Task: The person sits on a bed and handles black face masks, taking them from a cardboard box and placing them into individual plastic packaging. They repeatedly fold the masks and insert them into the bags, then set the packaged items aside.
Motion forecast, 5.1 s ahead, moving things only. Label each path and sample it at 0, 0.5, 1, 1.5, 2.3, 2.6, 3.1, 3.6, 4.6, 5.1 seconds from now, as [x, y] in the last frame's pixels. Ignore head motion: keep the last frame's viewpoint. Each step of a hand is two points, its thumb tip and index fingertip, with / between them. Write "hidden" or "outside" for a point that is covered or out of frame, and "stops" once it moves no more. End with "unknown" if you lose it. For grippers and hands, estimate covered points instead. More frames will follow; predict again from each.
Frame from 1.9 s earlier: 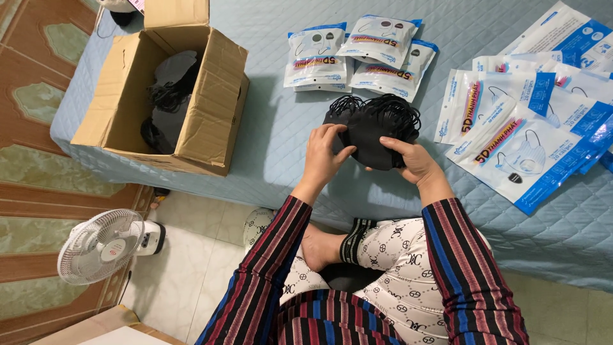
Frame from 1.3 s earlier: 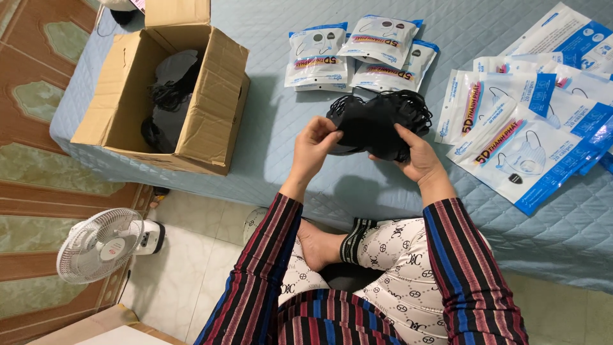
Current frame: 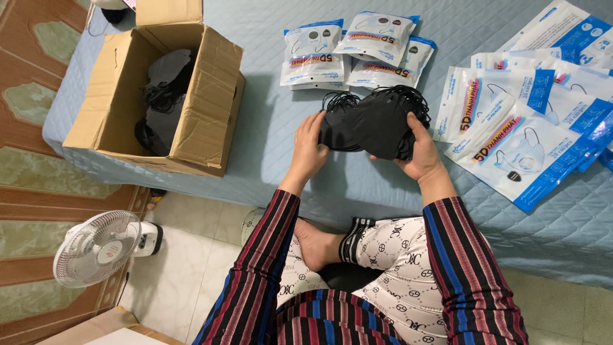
bundle of black face masks: [388, 123] [383, 129] [397, 121] [407, 110] stops
black face mask: hidden hidden [357, 109] [340, 127] [346, 126] [346, 126] [346, 126] [346, 126] hidden hidden
black face mask: hidden hidden hidden hidden hidden hidden hidden hidden [355, 104] [340, 125]
left hand: [321, 146]/[324, 111] [354, 141]/[348, 119] [334, 122]/[330, 118] [324, 137]/[319, 130] [346, 148]/[320, 106] [334, 147]/[315, 107] [371, 151]/[367, 111] [370, 143]/[364, 120] [328, 117]/[326, 110] [318, 139]/[311, 130]
right hand: [408, 110]/[386, 111] [397, 120]/[374, 124] [403, 115]/[380, 117] [422, 109]/[408, 107] [416, 108]/[403, 106] [415, 108]/[403, 106] [415, 108]/[405, 106] [413, 111]/[403, 107] [399, 118]/[393, 113] [404, 115]/[405, 111]

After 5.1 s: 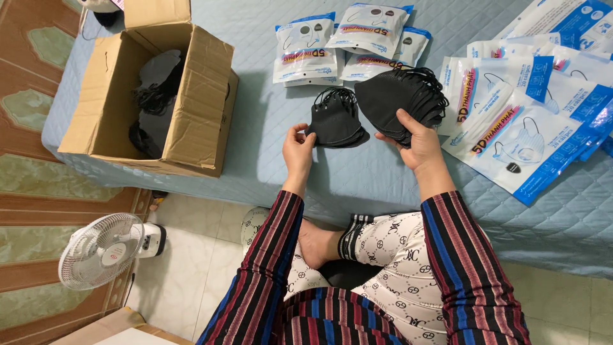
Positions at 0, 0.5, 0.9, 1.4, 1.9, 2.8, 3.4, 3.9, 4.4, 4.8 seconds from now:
bundle of black face masks: [397, 103] [374, 118] [379, 117] [407, 103] [382, 111] [397, 108] [389, 108] [382, 115] [410, 103] [393, 108]
black face mask: hidden hidden hidden hidden hidden [343, 114] [331, 116] [331, 116] hidden hidden
left hand: [313, 136]/[306, 127] [337, 126]/[328, 112] [331, 124]/[331, 116] [309, 129]/[307, 123] [316, 123]/[310, 112] [319, 120]/[316, 116] [321, 126]/[310, 114] [340, 127]/[335, 116] [310, 122]/[306, 119] [309, 129]/[299, 123]
right hand: [397, 109]/[399, 105] [373, 133]/[371, 124] [376, 124]/[371, 120] [406, 104]/[405, 109] [387, 118]/[382, 115] [386, 116]/[386, 108] [386, 113]/[388, 112] [375, 125]/[377, 116] [401, 104]/[406, 105] [401, 104]/[389, 108]

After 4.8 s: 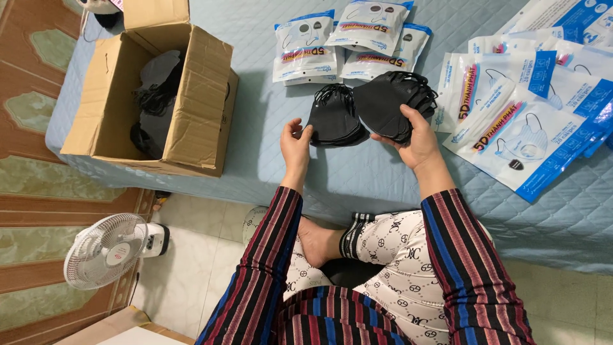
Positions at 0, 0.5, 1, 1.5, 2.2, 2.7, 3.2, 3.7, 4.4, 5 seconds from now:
bundle of black face masks: [394, 105] [377, 112] [370, 119] [396, 105] [384, 106] [374, 114] [402, 101] [384, 107] [385, 115] [393, 106]
black face mask: hidden hidden hidden [341, 112] [328, 120] hidden hidden hidden hidden hidden
black face mask: hidden hidden hidden hidden hidden hidden hidden hidden [350, 121] [327, 123]
left hand: [310, 127]/[299, 121] [299, 132]/[297, 123] [331, 135]/[323, 120] [315, 121]/[313, 116] [310, 128]/[299, 117] [334, 124]/[326, 110] [308, 120]/[304, 119] [309, 129]/[293, 120] [325, 123]/[321, 118] [307, 127]/[294, 119]
right hand: [402, 101]/[390, 105] [385, 116]/[380, 112] [372, 126]/[369, 117] [389, 111]/[390, 106] [391, 111]/[386, 108] [375, 123]/[377, 110] [399, 102]/[403, 104] [384, 115]/[389, 106] [376, 122]/[377, 112] [390, 108]/[391, 109]

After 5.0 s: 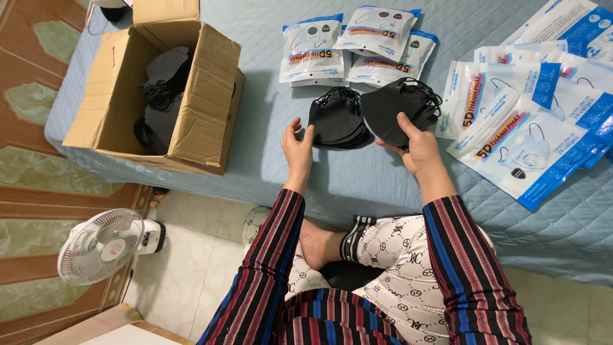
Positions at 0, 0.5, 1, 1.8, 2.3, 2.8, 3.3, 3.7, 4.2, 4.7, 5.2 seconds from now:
bundle of black face masks: [399, 111] [395, 114] [383, 125] [390, 117] [376, 123] [371, 125] [363, 127] [367, 129] [373, 127] [375, 124] [396, 107]
black face mask: hidden hidden hidden hidden hidden hidden hidden hidden [343, 131] [339, 129] [330, 125]
left hand: [313, 128]/[300, 120] [320, 129]/[311, 114] [327, 134]/[316, 116] [324, 134]/[313, 116] [324, 133]/[311, 115] [318, 131]/[302, 112] [342, 135]/[328, 109] [334, 138]/[324, 121] [326, 134]/[325, 131] [324, 134]/[320, 131] [316, 136]/[312, 137]
right hand: [397, 113]/[398, 114] [394, 116]/[393, 116] [379, 129]/[374, 130] [402, 112]/[384, 116] [386, 124]/[378, 120] [380, 129]/[377, 122] [376, 132]/[372, 126] [374, 135]/[369, 131] [376, 132]/[372, 126] [373, 133]/[372, 123] [395, 116]/[401, 112]

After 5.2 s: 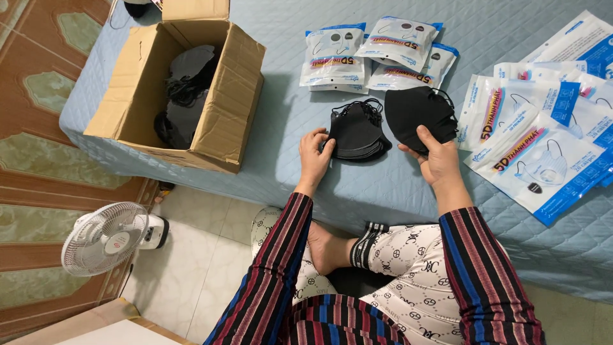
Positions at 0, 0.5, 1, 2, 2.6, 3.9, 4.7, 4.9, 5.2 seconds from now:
bundle of black face masks: [419, 117] [393, 132] [382, 139] [414, 119] [397, 127] [406, 128] [386, 137] stops
left hand: [334, 140]/[329, 142] [333, 145]/[319, 124] [349, 146]/[344, 127] [333, 138]/[332, 134] [333, 141]/[323, 128] [329, 138]/[326, 132] [358, 145]/[351, 124] [360, 144]/[356, 125] [360, 145]/[358, 130]
right hand: [416, 125]/[423, 122] [394, 140]/[396, 132] [385, 151]/[383, 143] [418, 122]/[418, 118] [408, 127]/[401, 128] [417, 122]/[398, 134] [393, 136]/[381, 148] stops

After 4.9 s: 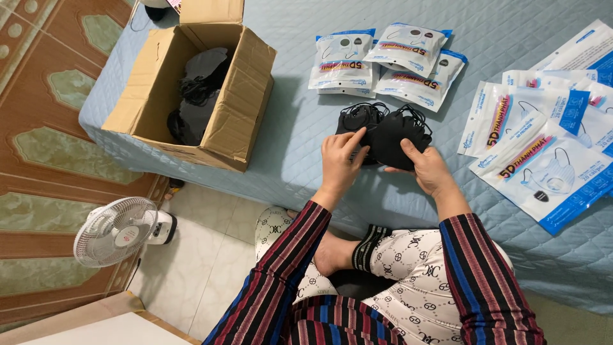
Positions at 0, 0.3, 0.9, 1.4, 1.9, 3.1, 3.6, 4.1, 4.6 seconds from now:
bundle of black face masks: [397, 139] [397, 139] [395, 140] [396, 140] [412, 131] [390, 143] [422, 126] [388, 145] [385, 149]
black face mask: hidden hidden hidden hidden [368, 122] [354, 124] hidden hidden hidden
black face mask: hidden hidden hidden hidden hidden hidden [364, 133] [355, 124] [355, 124]
left hand: [368, 146]/[364, 126] [367, 147]/[366, 132] [367, 147]/[365, 137] [367, 148]/[365, 140] [340, 130]/[338, 125] [365, 144]/[362, 133] [343, 140]/[340, 130] [358, 139]/[361, 133] [369, 148]/[369, 139]
right hand: [402, 138]/[391, 151] [401, 138]/[391, 150] [397, 141]/[391, 145] [396, 140]/[390, 145] [411, 138]/[406, 139] [399, 141]/[390, 147] [428, 123]/[413, 130] [397, 144]/[388, 150] [397, 146]/[392, 149]

